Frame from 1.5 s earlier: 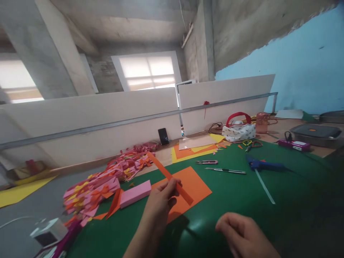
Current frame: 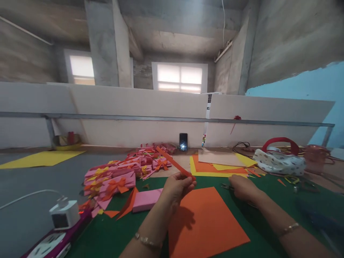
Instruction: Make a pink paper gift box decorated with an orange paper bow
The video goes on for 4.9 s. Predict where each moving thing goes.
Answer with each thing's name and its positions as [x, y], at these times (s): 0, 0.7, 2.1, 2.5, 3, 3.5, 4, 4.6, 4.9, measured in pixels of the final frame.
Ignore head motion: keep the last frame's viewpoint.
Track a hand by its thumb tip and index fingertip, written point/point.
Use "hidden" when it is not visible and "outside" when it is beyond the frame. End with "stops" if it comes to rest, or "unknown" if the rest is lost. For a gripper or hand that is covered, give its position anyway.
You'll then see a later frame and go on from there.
small thread snips: [228, 187] [204, 180] [204, 185] stops
right hand: [230, 190]/[230, 186] [204, 181]/[197, 184] [202, 188]/[195, 191] [201, 189]/[193, 188] [201, 188]/[194, 189] [201, 189]/[195, 191] [202, 189]/[195, 190] [202, 188]/[199, 196] [201, 188]/[197, 195]

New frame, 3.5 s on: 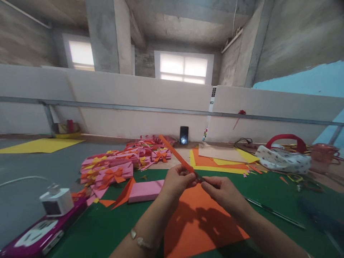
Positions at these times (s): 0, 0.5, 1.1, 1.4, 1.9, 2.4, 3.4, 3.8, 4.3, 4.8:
orange paper strip: [180, 158] [181, 159] [180, 157] [180, 156] [179, 158] [181, 159] [182, 159] [181, 158] [186, 161] [187, 162]
left hand: [199, 176]/[196, 170] [198, 177]/[195, 170] [192, 171]/[191, 169] [192, 171]/[192, 169] [193, 172]/[193, 170] [195, 172]/[194, 172] [195, 172]/[196, 173] [195, 172]/[195, 173] [201, 179]/[202, 178] [202, 182]/[201, 179]
right hand: [201, 183]/[194, 185] [201, 183]/[194, 184] [202, 182]/[198, 190] [200, 182]/[196, 189] [201, 182]/[200, 193] [201, 182]/[198, 192] [203, 178]/[197, 181] [201, 181]/[202, 186] stops

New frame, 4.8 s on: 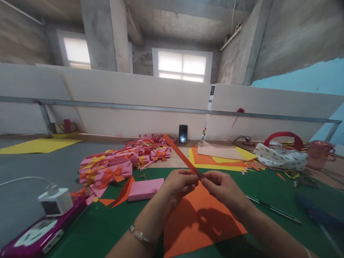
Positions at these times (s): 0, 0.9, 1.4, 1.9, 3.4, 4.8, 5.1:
left hand: [201, 180]/[199, 177] [201, 179]/[199, 177] [192, 168]/[191, 166] [193, 171]/[193, 168] [194, 173]/[194, 172] [200, 178]/[200, 173] [201, 179]/[201, 173]

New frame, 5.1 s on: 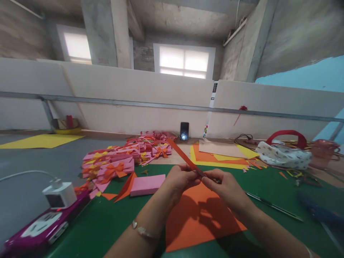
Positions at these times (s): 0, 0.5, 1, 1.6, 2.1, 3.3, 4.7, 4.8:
orange paper strip: [189, 162] [191, 164] [191, 165] [190, 167] [193, 166] stops
left hand: [203, 176]/[202, 170] [202, 179]/[203, 173] [204, 180]/[204, 174] [201, 182]/[204, 175] [198, 174]/[198, 168] stops

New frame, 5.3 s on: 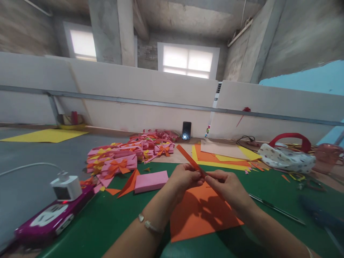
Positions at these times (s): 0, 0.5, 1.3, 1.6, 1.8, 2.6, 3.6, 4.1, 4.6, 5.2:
left hand: [203, 176]/[204, 172] [202, 177]/[204, 173] [203, 179]/[206, 175] [197, 168]/[197, 165] [197, 168]/[198, 166] [199, 170]/[202, 169] [199, 171]/[202, 169] [199, 171]/[202, 169] [202, 173]/[205, 171] [202, 173]/[205, 171]

